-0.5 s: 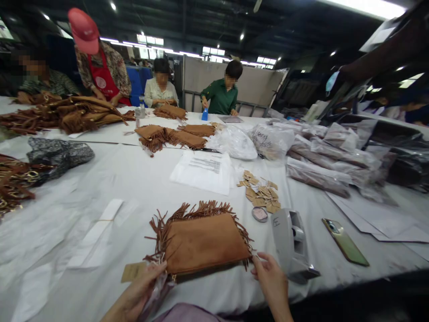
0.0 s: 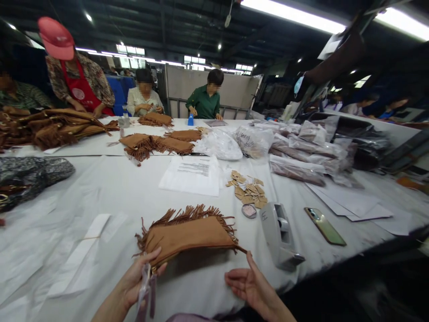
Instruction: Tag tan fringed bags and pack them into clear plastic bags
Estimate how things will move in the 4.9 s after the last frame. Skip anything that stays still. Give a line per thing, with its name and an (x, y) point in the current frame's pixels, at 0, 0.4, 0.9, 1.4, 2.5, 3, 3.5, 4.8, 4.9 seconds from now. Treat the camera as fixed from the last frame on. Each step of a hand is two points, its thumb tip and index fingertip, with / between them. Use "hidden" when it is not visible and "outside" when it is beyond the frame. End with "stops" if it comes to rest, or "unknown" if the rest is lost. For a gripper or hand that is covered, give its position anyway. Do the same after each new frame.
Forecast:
tan fringed bag: (190, 238) (175, 258) (171, 266) (171, 271) (190, 170) (187, 227) (185, 258) (186, 242) (186, 243)
left hand: (163, 250)/(163, 246) (138, 276)/(141, 272) (140, 294)/(142, 288) (116, 273)/(134, 276) (107, 180)/(94, 156) unknown
right hand: (245, 249)/(232, 269) (238, 248)/(216, 273) (202, 250)/(198, 252) (202, 258)/(199, 253) (239, 173)/(240, 161) unknown

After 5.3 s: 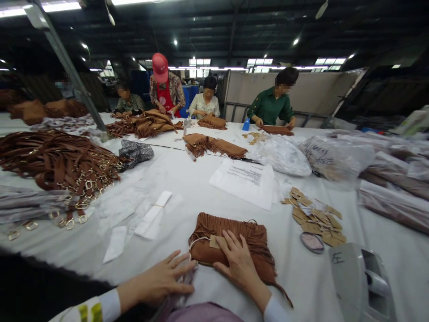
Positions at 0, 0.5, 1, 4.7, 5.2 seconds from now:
small clear plastic sleeve: hidden hidden hidden (292, 204) (252, 246)
left hand: (170, 288)/(190, 289) (201, 248)/(207, 248) (198, 284)/(209, 281) (193, 224)/(191, 221) (221, 228)/(220, 224)
right hand: (216, 263)/(216, 238) (227, 245)/(220, 238) (229, 249)/(221, 241) (296, 210)/(301, 204) (256, 227)/(253, 236)

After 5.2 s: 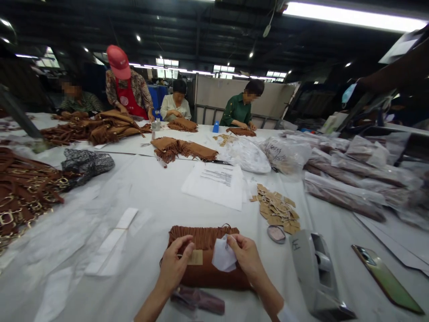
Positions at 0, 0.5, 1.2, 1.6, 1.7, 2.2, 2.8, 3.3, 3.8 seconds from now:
small clear plastic sleeve: (224, 255) (218, 250) (226, 246) (215, 244) (214, 244) (211, 254) (231, 246) (185, 248) (188, 258)
small clear plastic sleeve: hidden hidden (227, 239) (281, 208) (283, 211) (270, 213) stops
left hand: (192, 242)/(192, 236) (222, 262)/(222, 261) (219, 247)/(215, 259) (206, 243)/(207, 246) (205, 242)/(207, 243) (205, 254)/(206, 258) (190, 260)/(195, 252) (172, 242)/(177, 229) (191, 267)/(191, 242)
right hand: (227, 235)/(225, 242) (225, 239)/(224, 248) (239, 229)/(240, 247) (282, 205)/(289, 206) (272, 209)/(281, 205) (218, 248)/(212, 247) (238, 245)/(235, 239) (179, 257)/(173, 256) (208, 303)/(204, 293)

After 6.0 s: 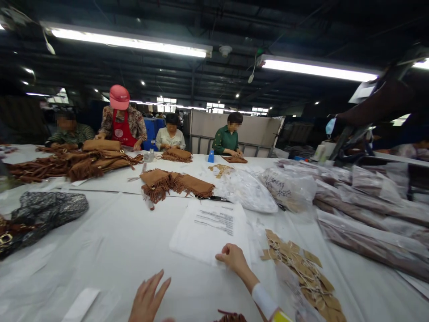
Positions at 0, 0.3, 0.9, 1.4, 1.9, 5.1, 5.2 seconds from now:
large clear printed plastic bag: (210, 230) (213, 230) (212, 226) (213, 227) (208, 223) (178, 310) (187, 315)
left hand: (169, 295)/(171, 269) (196, 251)/(191, 232) (222, 239)/(214, 226) (197, 237)/(198, 234) (214, 232)/(212, 244) (119, 289)/(106, 310) (130, 290)/(124, 301)
right hand: (221, 256)/(224, 256) (222, 248)/(223, 254) (219, 233)/(223, 241) (227, 222)/(228, 231) (215, 235)/(215, 243) outside (237, 293)/(253, 304)

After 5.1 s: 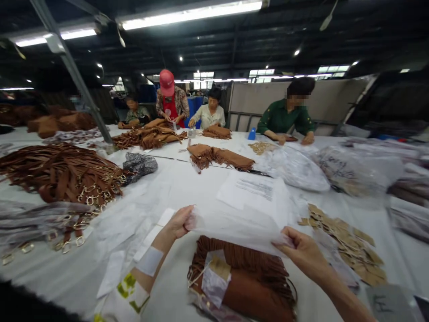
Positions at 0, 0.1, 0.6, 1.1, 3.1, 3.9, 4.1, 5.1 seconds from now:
tan fringed bag: (240, 282) (240, 282) (240, 282) (240, 282) hidden hidden (236, 282) (236, 293)
kraft paper hang tag: (219, 268) (219, 268) (219, 268) (219, 268) hidden hidden (215, 272) (216, 277)
small clear plastic sleeve: (215, 278) (215, 278) (215, 278) (215, 278) hidden hidden (210, 282) (210, 291)
large clear printed plastic bag: (238, 219) (243, 223) (248, 209) (239, 226) hidden hidden (236, 272) (235, 284)
left hand: (199, 205)/(193, 213) (205, 206)/(202, 212) (210, 214)/(208, 217) (199, 240)/(200, 242) unknown
right hand: (273, 240)/(285, 246) (280, 225)/(293, 234) (280, 214)/(285, 222) (275, 264)/(280, 267) unknown

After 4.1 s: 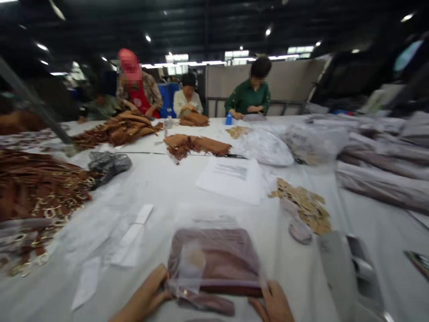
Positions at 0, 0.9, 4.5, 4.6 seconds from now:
tan fringed bag: (214, 261) (214, 275) hidden hidden
small clear plastic sleeve: (190, 267) (190, 277) hidden hidden
large clear printed plastic bag: (214, 252) (214, 263) hidden hidden
left hand: (174, 296)/(172, 293) (166, 295)/(161, 301) unknown

